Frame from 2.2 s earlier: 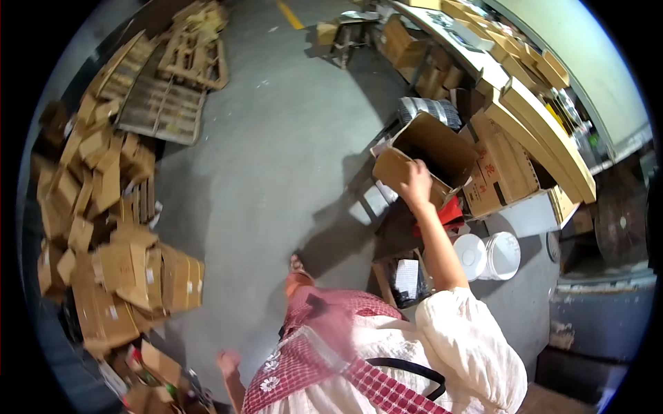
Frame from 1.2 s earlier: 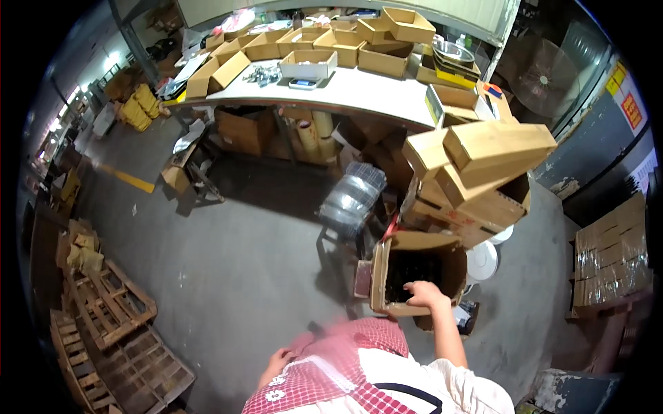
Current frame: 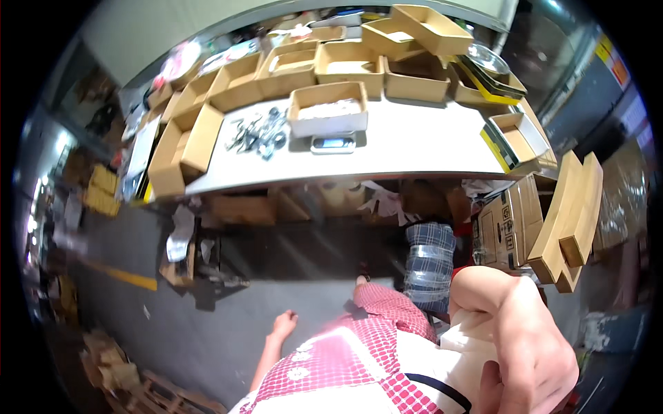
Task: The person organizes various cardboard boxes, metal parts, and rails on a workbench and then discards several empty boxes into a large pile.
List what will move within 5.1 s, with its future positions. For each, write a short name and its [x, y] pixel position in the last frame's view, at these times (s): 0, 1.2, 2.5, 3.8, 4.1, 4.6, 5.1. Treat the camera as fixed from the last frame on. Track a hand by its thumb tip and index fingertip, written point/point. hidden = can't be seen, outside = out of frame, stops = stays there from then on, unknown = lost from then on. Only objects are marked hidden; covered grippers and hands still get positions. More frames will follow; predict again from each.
pair of long narrow cardboard boxes: [578, 212] [571, 212] [513, 159] [449, 166] [445, 152] [445, 147] [436, 134]
left hand: [297, 316]/[294, 314] [433, 215]/[437, 214] [459, 183]/[470, 158] [454, 152]/[453, 133] [417, 186]/[418, 174] [391, 189]/[398, 190] [380, 157]/[378, 170]
right hand: [498, 401]/outside [543, 258]/[571, 259] [514, 187]/[510, 174] [463, 175]/[446, 177] [463, 158]/[472, 167] [506, 164]/[513, 161] [525, 172]/[533, 169]

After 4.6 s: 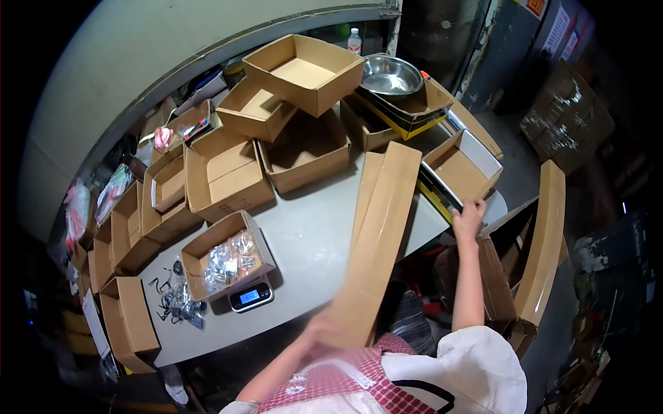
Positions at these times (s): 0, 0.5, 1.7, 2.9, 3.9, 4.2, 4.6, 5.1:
pair of long narrow cardboard boxes: [377, 240] [362, 233] [401, 215] [394, 224] [406, 211] stops
single long narrow cardboard box: [545, 240] [545, 240] [545, 240] [545, 240] [545, 240] [545, 240] [549, 243] [526, 226]
yellow and black shoebox with white inner flaps: [459, 173] [470, 195] [510, 233] [512, 262] [452, 236] [408, 235] [381, 239] [246, 224]
left hand: [333, 328]/[342, 309] [307, 305]/[311, 304] [390, 255]/[420, 223] [401, 266]/[397, 221] [397, 238]/[404, 228] [361, 242]/[370, 217] [320, 264]/[330, 233] [212, 289]/[216, 267]
right hand: [456, 212]/[463, 204] [484, 245]/[494, 235] [507, 291]/[519, 284] [507, 328]/[519, 318] [429, 309]/[437, 297] [510, 280]/[527, 268] [538, 255]/[561, 241] [526, 232]/[542, 202]

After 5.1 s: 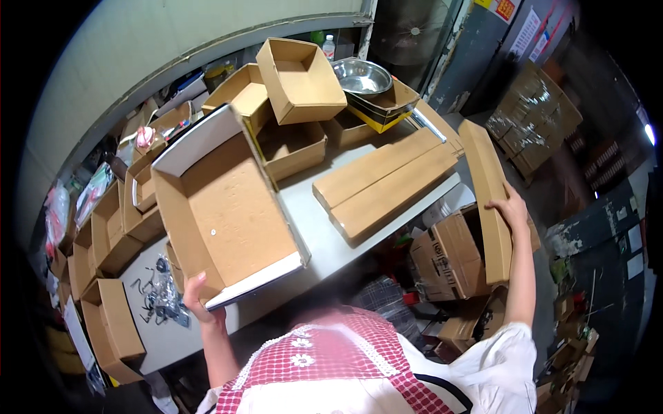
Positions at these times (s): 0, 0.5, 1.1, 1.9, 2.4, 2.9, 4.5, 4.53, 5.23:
single long narrow cardboard box: [490, 199] [384, 176] [376, 173] stops
yellow and black shoebox with white inner flaps: [230, 210] [154, 248] [186, 228] [215, 242] [231, 249] [173, 288] hidden hidden [183, 272]
wide brown cardboard tray: [300, 80] [300, 80] [284, 81] [183, 172] [144, 219] [109, 271] hidden hidden [120, 270]
stainless steel bowl: [360, 78] [360, 78] [360, 78] [357, 75] [342, 54] [252, 47] [383, 82] [378, 79] [272, 53]
yellow and black shoebox with brown interior: [383, 106] [383, 106] [383, 106] [364, 102] [324, 73] [255, 142] stops
left hand: [199, 278]/[200, 258] [145, 321]/[148, 310] [158, 275]/[162, 265] [157, 271]/[164, 250] [143, 317]/[144, 299] [140, 364]/[141, 343] unknown
right hand: [491, 206]/[504, 179] [386, 162]/[408, 165] [286, 108]/[277, 93] [358, 104]/[358, 89] [358, 93]/[356, 81] [306, 40]/[307, 40] [386, 100]/[388, 97] [381, 96]/[382, 93] [283, 64]/[280, 60]

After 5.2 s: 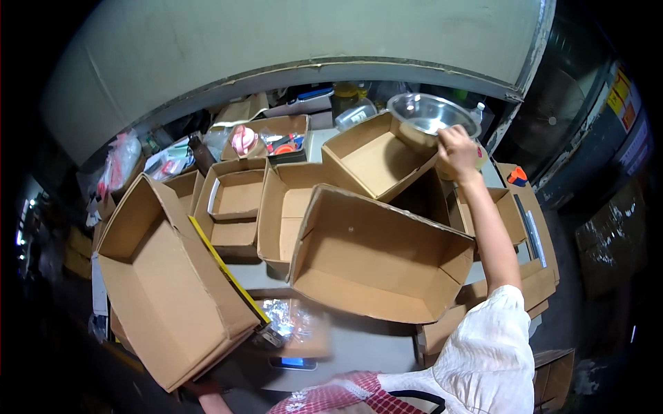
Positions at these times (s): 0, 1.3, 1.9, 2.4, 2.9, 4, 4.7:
yellow and black shoebox with white inner flaps: [240, 305] [239, 341] [218, 394] [191, 413] [135, 330] [119, 335] [119, 335]
wide brown cardboard tray: [171, 279] [164, 295] [144, 365] [131, 398] [102, 292] [113, 285] [113, 285]
stainless steel bowl: [433, 119] hidden [467, 124] stops
yellow and black shoebox with brown interior: [380, 256] [380, 256] [362, 288] [371, 287] [281, 398] outside [248, 402]
small brown cardboard tray: [378, 156] [390, 109] [362, 254] [384, 262] hidden outside [252, 398]
left hand: [166, 374]/[177, 353] [170, 381]/[175, 360] outside/[179, 412] outside [112, 335]/[114, 328] outside [211, 366]/[212, 356]
right hand: [440, 139]/[439, 132] [416, 181]/[400, 170] [388, 302]/[384, 266] [432, 320]/[428, 305] outside outside outside

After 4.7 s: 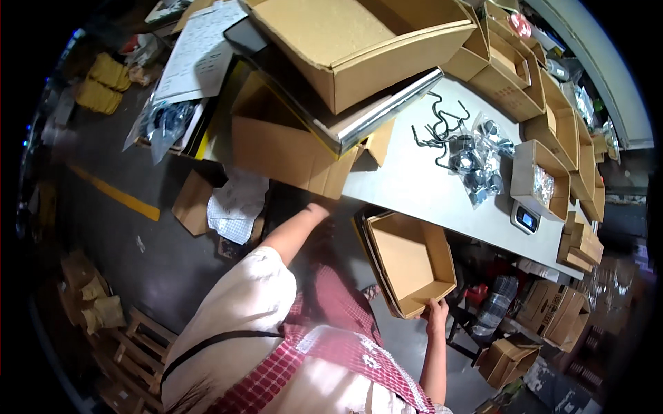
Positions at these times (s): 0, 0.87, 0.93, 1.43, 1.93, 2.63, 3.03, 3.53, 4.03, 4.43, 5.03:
yellow and black shoebox with white inner flaps: [337, 114] [337, 114] [337, 114] [337, 114] [484, 113] [395, 105] [395, 73] [384, 88] [386, 105] [384, 103] [334, 104]
wide brown cardboard tray: [352, 36] [352, 36] [352, 36] [352, 36] [391, 72] [506, 124] [483, 86] [478, 104] [475, 132] [465, 137] [417, 124]
yellow and black shoebox with brown interior: [392, 267] [339, 230] [343, 229] hidden hidden hidden hidden hidden hidden hidden hidden
small brown cardboard tray: [411, 261] [345, 222] [348, 221] hidden hidden hidden hidden hidden hidden hidden hidden
deep open-top cardboard box: outside outside outside outside outside [357, 16] outside [360, 8] [360, 3] [360, 3] outside
flapped cardboard box with bagged dark parts: hidden outside outside outside outside outside outside outside outside [240, 1] outside
left hand: [342, 211]/[343, 197] [317, 244]/[319, 234] [318, 242]/[318, 230] [241, 141]/[255, 149] [308, 21]/[318, 28] [381, 47]/[377, 51] [319, 6]/[322, 2] [317, 12]/[323, 14] outside outside outside
right hand: [430, 298]/[429, 293] [371, 239]/[377, 232] [370, 238]/[386, 236] [443, 134]/[443, 118] [494, 108]/[493, 81] [473, 138]/[476, 127] [462, 108]/[464, 95] [461, 115]/[466, 102] [459, 155]/[469, 145] [460, 152]/[469, 141] [456, 159]/[466, 142]

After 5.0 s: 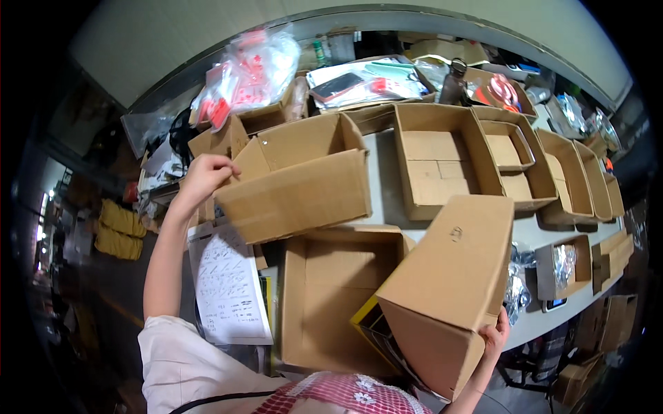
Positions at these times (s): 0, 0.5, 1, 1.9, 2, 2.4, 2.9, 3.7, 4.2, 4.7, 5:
yellow and black shoebox with white inner flaps: [378, 331] [372, 338] [417, 370] outside outside outside [422, 403] outside [375, 377] hidden hidden
wide brown cardboard tray: [448, 295] [432, 296] [435, 293] outside outside [400, 407] [447, 378] [443, 395] [415, 369] [399, 338] hidden
deep open-top cardboard box: [297, 178] [322, 178] [330, 198] stops
left hand: [232, 168]/[238, 170] [250, 168]/[255, 159] [398, 383]/[377, 345] outside outside outside [404, 401]/[412, 403] [392, 365]/[392, 347] [383, 372]/[381, 357] [381, 365]/[377, 354] [374, 378]/[372, 367]
right hand: [485, 327]/[492, 300] [484, 329]/[486, 314] [498, 308]/[496, 297] outside outside outside [471, 399]/[466, 392] outside [441, 388]/[440, 384] [421, 331]/[422, 322] [395, 367]/[393, 360]

